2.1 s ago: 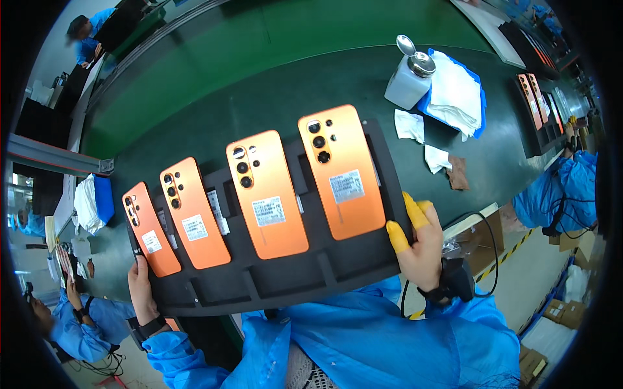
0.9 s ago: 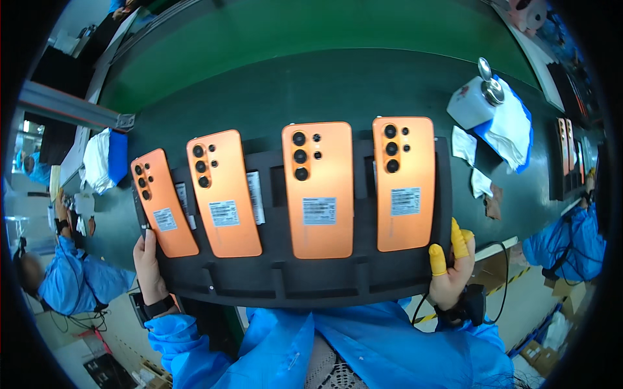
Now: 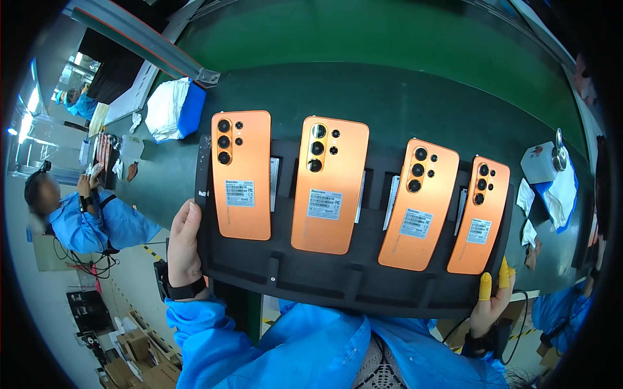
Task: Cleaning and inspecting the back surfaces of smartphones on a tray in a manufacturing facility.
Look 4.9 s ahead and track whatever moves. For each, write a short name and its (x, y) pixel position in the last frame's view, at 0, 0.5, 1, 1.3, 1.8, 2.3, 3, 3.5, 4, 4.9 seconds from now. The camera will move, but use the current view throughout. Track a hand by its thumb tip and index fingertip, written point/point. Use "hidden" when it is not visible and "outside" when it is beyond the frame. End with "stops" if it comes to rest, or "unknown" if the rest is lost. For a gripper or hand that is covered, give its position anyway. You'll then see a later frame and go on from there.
black foam tray of orange phones: (360, 226) (355, 222) (359, 226) (359, 231) (344, 134) (385, 60) (443, 29) (497, 49) stops
left hand: (193, 201)/(210, 196) (165, 214)/(203, 210) (202, 210)/(213, 206) (191, 218)/(199, 213) (177, 150)/(193, 148) (221, 64)/(233, 64) (340, 37)/(320, 19) (386, 120)/(384, 97) (382, 177)/(386, 166) (380, 174)/(382, 166)
right hand: (487, 276)/(498, 258) (491, 273)/(501, 255) (482, 269)/(496, 250) (492, 267)/(509, 248) (492, 144)/(507, 126) (415, 196)/(418, 168) (397, 210)/(395, 201) (410, 192)/(406, 172) (410, 190)/(405, 174) (409, 199)/(404, 185)

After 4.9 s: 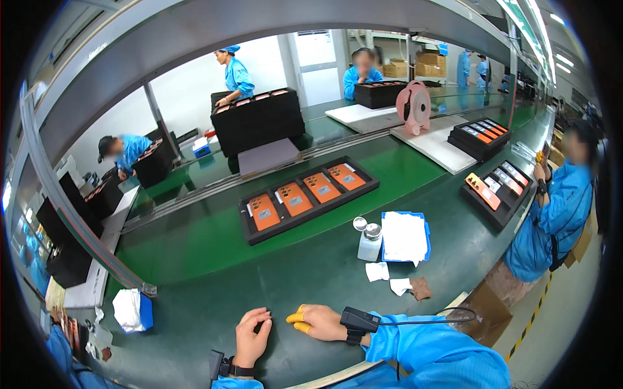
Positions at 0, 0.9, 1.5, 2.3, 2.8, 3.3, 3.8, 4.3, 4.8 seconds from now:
left hand: (269, 321)/(269, 317) (175, 358)/(165, 350) outside outside unknown
right hand: (298, 327)/(291, 321) (314, 314)/(304, 309) (308, 302)/(302, 299) outside outside outside outside outside outside

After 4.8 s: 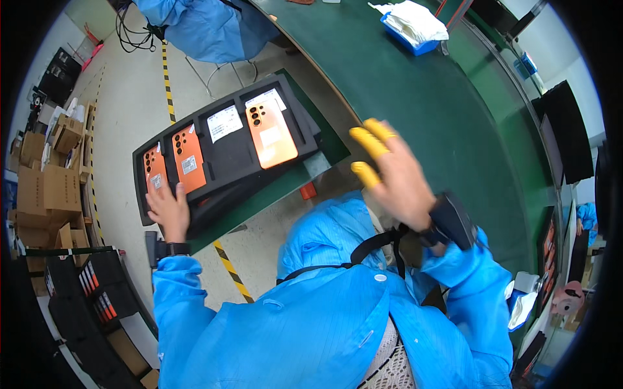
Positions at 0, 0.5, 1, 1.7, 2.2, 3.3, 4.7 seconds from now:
left hand: (177, 187)/(159, 179) (177, 188)/(158, 182) (252, 223)/(223, 204) (244, 285)/(221, 278) (250, 293)/(230, 290) (252, 288)/(232, 284) (191, 259)/(246, 215)
right hand: (354, 171)/(355, 132) (387, 180)/(390, 143) (390, 175)/(393, 138) (303, 223)/(304, 212) (318, 208)/(322, 203) (319, 223)/(323, 221) (303, 270)/(309, 249)

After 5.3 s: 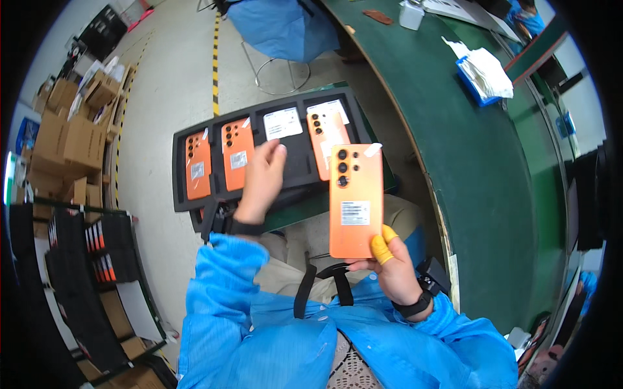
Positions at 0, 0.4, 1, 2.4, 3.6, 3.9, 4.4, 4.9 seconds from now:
orange smartphone: (355, 200) (418, 190) (444, 188) (432, 185) stops
white printed label card: (282, 123) (279, 121) (274, 118) (422, 219) (423, 235) (424, 236) (429, 231) (426, 227)
left hand: (282, 148)/(278, 143) (272, 131)/(255, 125) (273, 123)/(255, 112) (409, 220)/(407, 213) (400, 248)/(400, 234) (407, 234)/(406, 214) (422, 225)/(416, 195) (418, 213)/(407, 203)
right hand: (375, 236)/(361, 226) (422, 230)/(411, 214) (448, 221)/(436, 209) (437, 227)/(428, 212) (438, 225)/(428, 212) (438, 225)/(425, 212) (432, 227)/(423, 214) (433, 227)/(424, 213)

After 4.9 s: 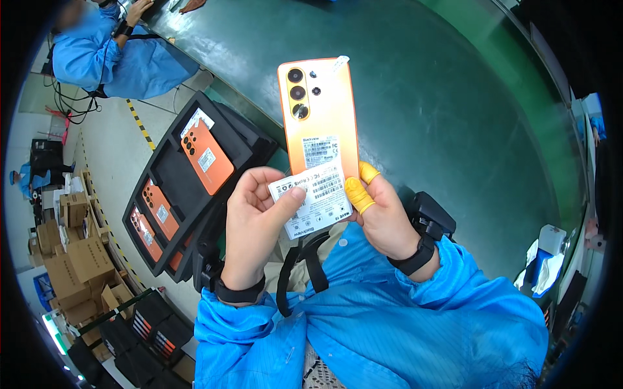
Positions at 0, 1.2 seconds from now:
white printed label card: (311, 199) (255, 178)
left hand: (297, 185)/(286, 177) (239, 190)/(239, 183)

